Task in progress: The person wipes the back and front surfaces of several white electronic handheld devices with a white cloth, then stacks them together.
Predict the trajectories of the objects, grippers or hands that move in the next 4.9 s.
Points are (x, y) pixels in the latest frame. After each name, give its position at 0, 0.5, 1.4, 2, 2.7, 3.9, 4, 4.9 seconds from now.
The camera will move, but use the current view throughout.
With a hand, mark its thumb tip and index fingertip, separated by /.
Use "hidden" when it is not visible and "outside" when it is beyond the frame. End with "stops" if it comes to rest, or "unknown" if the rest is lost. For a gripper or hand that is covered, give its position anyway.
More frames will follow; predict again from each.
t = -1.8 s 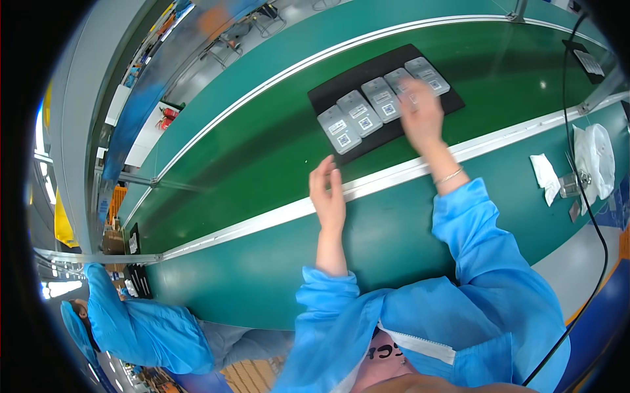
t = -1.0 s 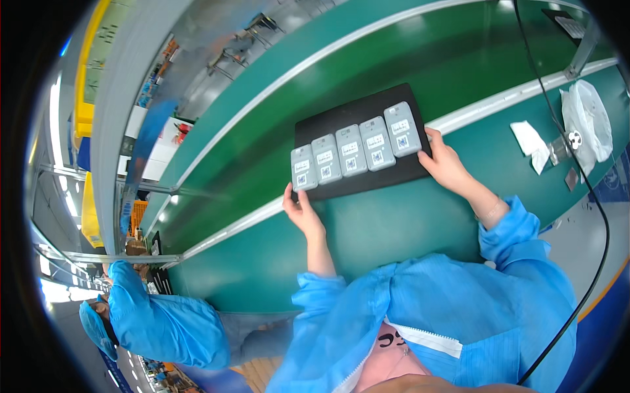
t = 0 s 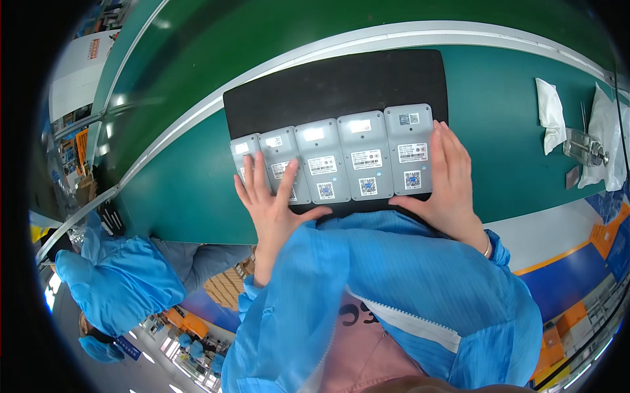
black foam mat: (337, 130) (338, 124) (338, 127) (362, 120) stops
white handheld terminal with gray back: (250, 167) (249, 153) (263, 143) (270, 150) stops
white handheld terminal with gray back: (285, 165) (284, 154) (301, 135) (305, 143) stops
white handheld terminal with gray back: (322, 161) (323, 146) (340, 137) (347, 143) stops
white handheld terminal with gray back: (366, 155) (366, 147) (380, 139) (390, 147) stops
white handheld terminal with gray back: (411, 149) (412, 143) (415, 138) (436, 142) stops
white wiping cloth: (550, 115) (550, 115) (550, 115) (550, 115) (573, 172) (405, 121) (374, 120) (376, 138)
left hand: (325, 205)/(294, 161) (330, 188)/(301, 143) (244, 202)/(231, 150) (289, 172)/(258, 148) (273, 158)/(247, 131) (308, 165)/(258, 131) (310, 166)/(261, 130) (320, 177)/(269, 136)
right hand: (394, 199)/(433, 130) (392, 191)/(427, 126) (475, 147)/(485, 116) (499, 119)/(500, 114) (601, 187)/(603, 174) (368, 128)/(352, 116) (325, 127)/(304, 115) (319, 150)/(300, 123)

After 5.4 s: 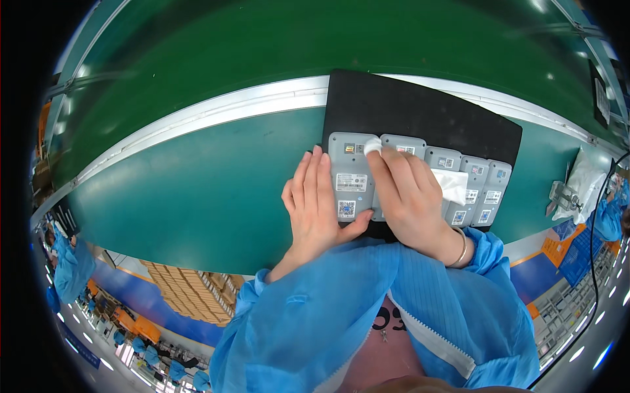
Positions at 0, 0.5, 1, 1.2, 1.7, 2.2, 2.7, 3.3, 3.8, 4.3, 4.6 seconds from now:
white handheld terminal with gray back: (352, 178) (352, 178) (352, 178) (348, 174) (326, 199) (328, 170) (327, 162) stops
white wiping cloth: (443, 183) (445, 186) (512, 200) (532, 217) (468, 262) stops
small red scraper: (554, 220) (554, 220) (554, 220) (554, 220) (548, 192) (535, 152) (360, 109) (367, 111) (363, 110) (362, 99) (363, 102)
left hand: (366, 209)/(322, 157) (363, 209)/(320, 157) (345, 204)/(305, 146) (341, 198)/(308, 144) (316, 207)/(279, 171) (336, 178)/(296, 138) (355, 187)/(312, 145) stops
right hand: (382, 188)/(378, 154) (379, 187)/(376, 153) (506, 201)/(514, 188) (522, 203)/(528, 200) (544, 199)/(552, 198) (535, 155)/(537, 136) (347, 115)/(361, 97) (360, 111)/(372, 95) (353, 118)/(365, 103) (353, 108)/(367, 96) (353, 105)/(368, 91)

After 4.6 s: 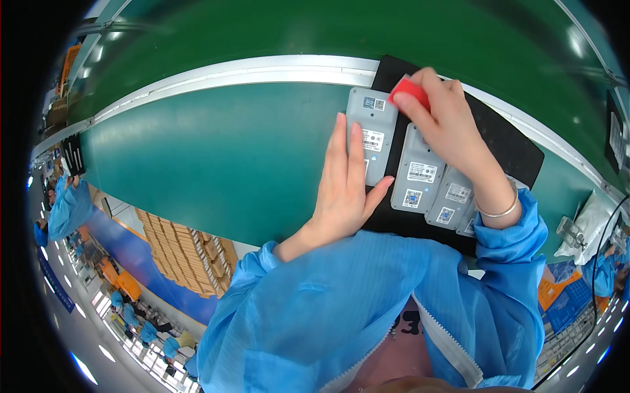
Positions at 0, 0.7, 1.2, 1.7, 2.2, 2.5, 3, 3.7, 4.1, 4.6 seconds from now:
white handheld terminal with gray back: (370, 136) (372, 134) (370, 136) (373, 137) (376, 137) (368, 130) (363, 118) (354, 112) (363, 125) (370, 135)
white wiping cloth: (476, 274) (476, 274) (476, 274) (476, 274) (476, 274) (476, 274) (476, 274) (562, 260) (564, 244) (518, 178)
small red scraper: (409, 93) (411, 96) (416, 90) (424, 90) (418, 96) (410, 78) (523, 118) (552, 202) stops
right hand: (399, 93)/(415, 85) (402, 105)/(413, 90) (401, 96)/(413, 81) (408, 91)/(417, 83) (405, 101)/(417, 86) (395, 83)/(408, 71) (525, 123)/(532, 119) (571, 260)/(572, 253) (580, 235)/(581, 239) (524, 175)/(529, 172)

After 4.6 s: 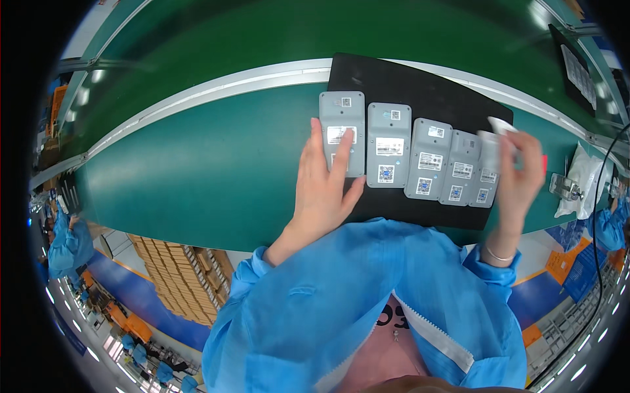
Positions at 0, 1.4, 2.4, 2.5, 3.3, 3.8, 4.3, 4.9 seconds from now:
black foam mat: (418, 140) (418, 140) (392, 148) (391, 148) (401, 158) stops
white handheld terminal with gray back: (342, 134) (347, 151) (304, 155) (300, 156) (316, 159) (323, 162) (326, 158) (317, 154)
white handheld terminal with gray back: (389, 145) (389, 145) (360, 172) (357, 170) (365, 164) stops
white handheld terminal with gray back: (428, 160) (428, 160) (396, 177) (394, 175) (405, 170) (408, 170) (411, 168) (406, 166)
white handheld terminal with gray back: (461, 169) (461, 169) (433, 180) (431, 178) (444, 172) stops
white handheld terminal with gray back: (486, 174) (486, 174) (464, 186) (463, 186) (475, 178) (473, 176) (471, 176) (477, 182)
white wiping cloth: (495, 142) (544, 172) (540, 193) stops
left hand: (355, 177)/(346, 130) (371, 218)/(358, 150) (355, 217)/(347, 161) (348, 214)/(348, 161) (334, 225)/(287, 159) (275, 243)/(282, 161) (263, 234)/(276, 155) (261, 218)/(273, 149)
right hand: (503, 140)/(507, 135) (552, 167)/(557, 157) (426, 219)/(480, 179) (424, 219)/(478, 179) (495, 178)/(491, 154) (501, 178)/(497, 155) (503, 174)/(500, 152) (499, 169)/(495, 147)

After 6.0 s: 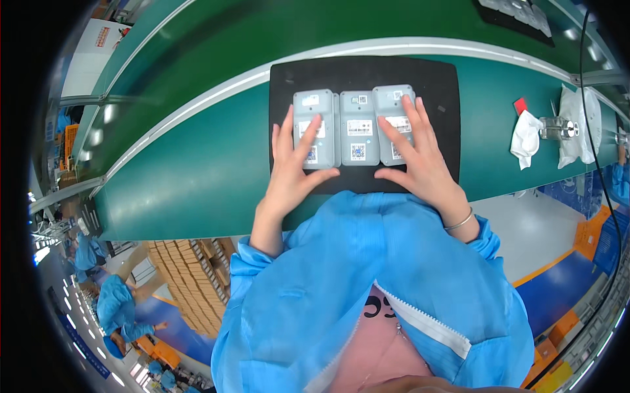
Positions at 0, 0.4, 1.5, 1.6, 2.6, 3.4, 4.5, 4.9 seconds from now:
white handheld terminal with gray back: (314, 128) (302, 125) hidden hidden hidden hidden (284, 126) (288, 129)
white handheld terminal with gray back: (336, 131) (324, 127) hidden hidden hidden hidden (327, 116) (327, 116)
white handheld terminal with gray back: (375, 128) (363, 127) hidden hidden hidden hidden (408, 123) (415, 129)
white handheld terminal with gray back: (396, 124) (378, 122) hidden hidden hidden hidden (446, 118) (450, 123)
left hand: (333, 174)/(316, 118) (329, 172)/(296, 112) (329, 189)/(342, 112) (325, 182)/(340, 109) (297, 92)/(337, 79) (334, 170)/(290, 113) (326, 160)/(344, 84) (259, 160)/(245, 140)
right hand: (384, 172)/(383, 121) (362, 171)/(367, 118) (362, 179)/(395, 114) (361, 179)/(395, 112) (379, 183)/(402, 104) (380, 154)/(388, 118) (396, 161)/(381, 101) (482, 144)/(480, 124)

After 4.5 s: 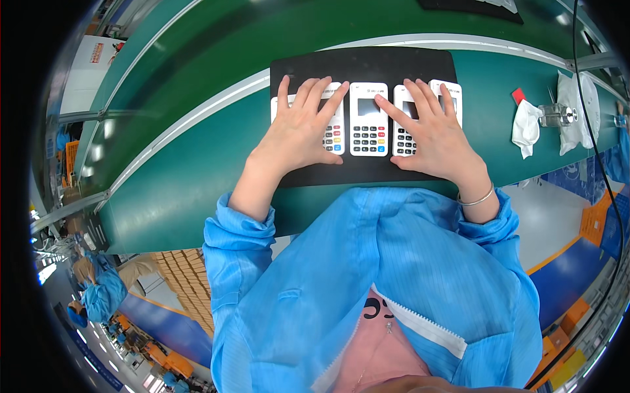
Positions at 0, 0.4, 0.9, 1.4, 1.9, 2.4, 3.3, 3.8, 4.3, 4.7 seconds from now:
black foam mat: (364, 116) (364, 116) (290, 115) (190, 83) (176, 68) stops
white handheld terminal with gray back: (287, 131) (291, 133) (217, 122) (154, 105) (147, 88) stops
white handheld terminal with gray back: (329, 118) (329, 118) (244, 118) (165, 96) (155, 79) stops
white handheld terminal with gray back: (369, 119) (369, 119) (273, 121) (178, 88) (165, 69) stops
white handheld terminal with gray back: (409, 121) (417, 126) (313, 124) (192, 81) (177, 60) stops
white handheld terminal with gray back: (447, 113) (451, 118) (352, 113) (210, 63) (193, 46) stops
black foam mat with five gray terminals: (474, 5) (474, 5) (474, 5) (474, 5) (474, 5) (474, 5) outside (407, 60) (381, 115) (394, 94)
left hand: (331, 162)/(345, 85) (264, 165)/(249, 146) (299, 186)/(281, 169) (205, 114)/(182, 109) (179, 95)/(181, 90) (213, 84)/(215, 78) (225, 82)/(225, 76) (226, 82)/(226, 75) (222, 90)/(224, 84) (259, 126)/(261, 114)
right hand: (400, 159)/(382, 99) (484, 136)/(481, 116) (380, 146)/(368, 111) (383, 24)/(411, 8) (394, 10)/(395, 10) (400, 72)/(406, 63) (402, 32)/(417, 29) (372, 140)/(379, 127) (317, 216)/(320, 206) (421, 174)/(451, 141)

